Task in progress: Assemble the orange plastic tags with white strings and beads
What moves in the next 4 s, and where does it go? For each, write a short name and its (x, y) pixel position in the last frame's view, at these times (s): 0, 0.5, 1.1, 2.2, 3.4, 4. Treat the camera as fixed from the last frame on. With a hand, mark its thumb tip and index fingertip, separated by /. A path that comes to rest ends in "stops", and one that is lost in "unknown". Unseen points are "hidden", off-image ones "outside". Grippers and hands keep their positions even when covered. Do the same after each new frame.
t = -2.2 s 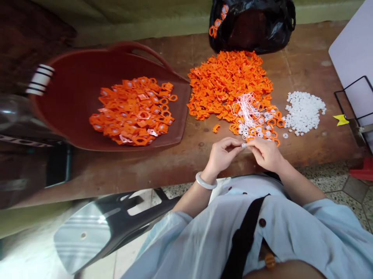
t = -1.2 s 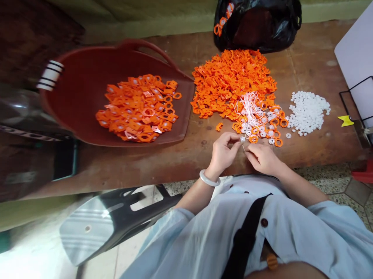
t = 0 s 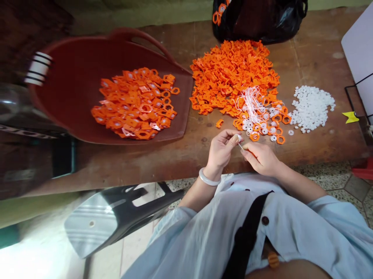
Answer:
orange ring with string and white spool: (241, 143) (252, 148) (259, 143) (255, 145) (251, 154) (252, 154)
orange plastic tag base: (220, 123) (220, 123) (219, 122) (247, 143) (247, 148) (246, 147)
left hand: (239, 136)/(239, 134) (249, 152)/(250, 144) (230, 131)/(224, 125) (250, 150)/(247, 137) (246, 153)/(246, 141) (246, 150)/(247, 140)
right hand: (242, 151)/(245, 157) (249, 151)/(249, 153) (253, 148)/(253, 143) (253, 144)/(252, 135) (248, 154)/(249, 151) (247, 151)/(249, 150)

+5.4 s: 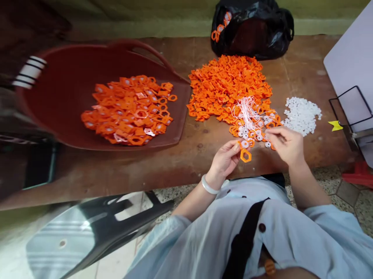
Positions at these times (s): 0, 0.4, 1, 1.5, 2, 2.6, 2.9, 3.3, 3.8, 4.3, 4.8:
orange ring with string and white spool: (245, 153) (245, 157) (232, 150) (220, 144) (220, 145) (228, 153) (231, 154) (234, 158) (235, 158) (234, 155) (236, 150)
orange plastic tag base: (242, 144) (239, 147) (229, 142) (217, 138) (217, 139) (225, 145) (229, 145) (233, 148) (233, 147) (232, 145) (236, 151)
small white bead: (266, 133) (240, 144) hidden hidden hidden hidden hidden hidden hidden hidden hidden
orange plastic tag cover: hidden hidden hidden hidden (213, 106) (229, 138) (240, 139) (235, 145) (235, 144) (233, 143) (235, 147)
left hand: (241, 147)/(242, 142) (238, 147)/(237, 148) (228, 139)/(229, 140) (213, 137)/(215, 136) (213, 137)/(216, 136) (220, 140)/(225, 141) (226, 141)/(228, 141) (232, 145)/(233, 144) (232, 143)/(233, 145) (228, 141)/(236, 143) (236, 154)/(234, 146)
right hand: (268, 136)/(264, 135) (246, 148)/(239, 147) (234, 146)/(224, 143) (222, 105)/(214, 105) (216, 110)/(214, 108) (228, 136)/(227, 139) (238, 143)/(235, 136) (238, 152)/(235, 150) (237, 151)/(234, 149) (239, 149)/(234, 149) (236, 155)/(236, 149)

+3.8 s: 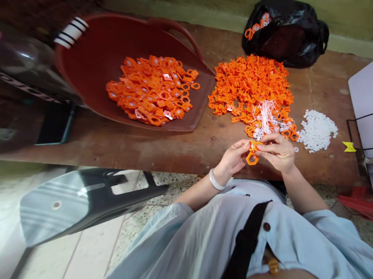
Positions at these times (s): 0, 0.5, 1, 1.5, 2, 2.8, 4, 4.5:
orange ring with string and white spool: (252, 158) (250, 155) (259, 151) (267, 156) (260, 159) (262, 152) (263, 151) (270, 151)
orange plastic tag base: (253, 147) (251, 145) (258, 151) (264, 145) (258, 150) (261, 149) (252, 146) (240, 136)
orange plastic tag cover: (255, 145) (253, 143) (259, 148) (264, 143) (258, 147) (262, 146) (252, 145) (240, 134)
left hand: (252, 143)/(252, 145) (250, 140)/(254, 144) (255, 155)/(254, 146) (258, 154)/(256, 140) (259, 154)/(254, 145) (260, 158)/(255, 140) (255, 151)/(250, 142) (240, 138)/(236, 132)
right hand: (256, 152)/(254, 150) (256, 150)/(252, 150) (255, 156)/(256, 149) (262, 141)/(261, 145) (259, 147)/(255, 147) (262, 146)/(258, 147) (253, 151)/(257, 160) (265, 148)/(263, 161)

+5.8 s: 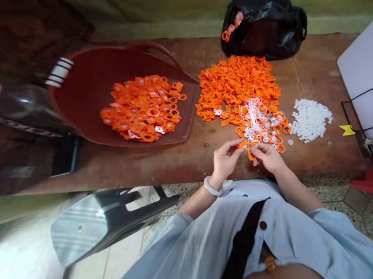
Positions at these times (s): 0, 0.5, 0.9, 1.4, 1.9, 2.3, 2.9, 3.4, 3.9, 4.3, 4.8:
orange ring with string and white spool: (252, 155) (266, 151) (272, 151) (229, 148) (115, 99) (115, 99) hidden hidden hidden hidden hidden
orange plastic tag base: (243, 145) (234, 137) (227, 133) (224, 139) (108, 106) hidden hidden hidden hidden hidden hidden
orange plastic tag cover: (243, 143) (234, 135) (227, 132) (224, 137) (108, 105) hidden hidden hidden hidden hidden hidden
orange ring with string and white spool: hidden hidden hidden hidden hidden (275, 133) (249, 152) (249, 148) (246, 147) (238, 144) (245, 145)
left hand: (244, 147)/(242, 140) (235, 139)/(231, 133) (236, 138)/(230, 130) (224, 138)/(219, 132) (178, 127)/(154, 116) (235, 138)/(233, 129) (248, 150)/(243, 141) (245, 153)/(246, 142) (245, 153)/(241, 144) (235, 142)/(232, 136) (240, 142)/(237, 139)
right hand: (251, 149)/(253, 155) (260, 146)/(263, 152) (262, 146)/(263, 150) (297, 134)/(296, 137) (281, 135)/(282, 136) (277, 133)/(276, 134) (259, 147)/(255, 153) (243, 150)/(245, 141) (245, 150)/(248, 158) (242, 156)/(242, 161) (236, 156)/(236, 135)

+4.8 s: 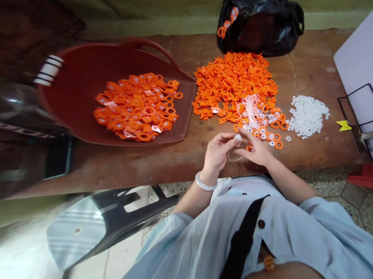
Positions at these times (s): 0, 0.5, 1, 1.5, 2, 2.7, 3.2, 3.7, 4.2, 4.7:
orange ring with string and white spool: (243, 142) (239, 140) (246, 146) (246, 148) (247, 150) (247, 149) (247, 150) (244, 150) (251, 159) (266, 155)
left hand: (238, 139)/(235, 136) (234, 138)/(233, 135) (243, 147)/(242, 145) (245, 152)/(245, 152) (244, 153)/(244, 154) (242, 154)/(241, 154) (242, 152)/(242, 147) (244, 152)/(243, 149) (255, 161)/(251, 157) (218, 116)/(220, 113)
right hand: (234, 153)/(234, 132) (240, 146)/(240, 151) (243, 140)/(242, 146) (246, 140)/(242, 145) (246, 143)/(243, 148) (243, 146)/(244, 149) (245, 146)/(247, 146) (241, 150)/(245, 150) (251, 157)/(255, 154) (262, 156)/(264, 155)

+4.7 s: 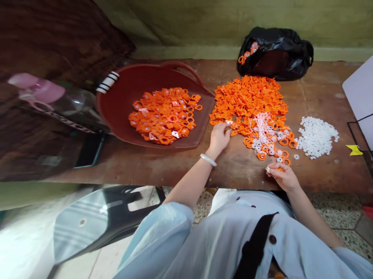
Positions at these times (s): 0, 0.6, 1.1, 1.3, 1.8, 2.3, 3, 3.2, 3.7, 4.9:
orange ring with string and white spool: (273, 170) (267, 170) (264, 158) (266, 162) (267, 159) (268, 167) (268, 178) (268, 181) (262, 166) (260, 166)
orange plastic tag base: hidden (227, 113) (256, 156) (258, 158) (259, 160) (259, 164) (261, 173) (263, 173) (258, 163) (257, 157)
small white bead: hidden hidden hidden hidden hidden hidden hidden hidden (301, 153) (259, 154)
left hand: (231, 128)/(232, 125) (231, 113)/(232, 114) (259, 158)/(257, 155) (258, 162)/(257, 157) (260, 169)/(258, 155) (260, 170)/(261, 158) (263, 180)/(263, 167) (263, 176)/(263, 168) (258, 165)/(254, 162) (258, 158)/(257, 158)
right hand: (269, 171)/(271, 170) (261, 172)/(263, 173) (261, 159)/(262, 159) (264, 159)/(265, 158) (267, 162)/(268, 160) (264, 170)/(264, 164) (263, 177)/(265, 175) (261, 178)/(267, 175) (301, 155)/(298, 153) (264, 160)/(257, 159)

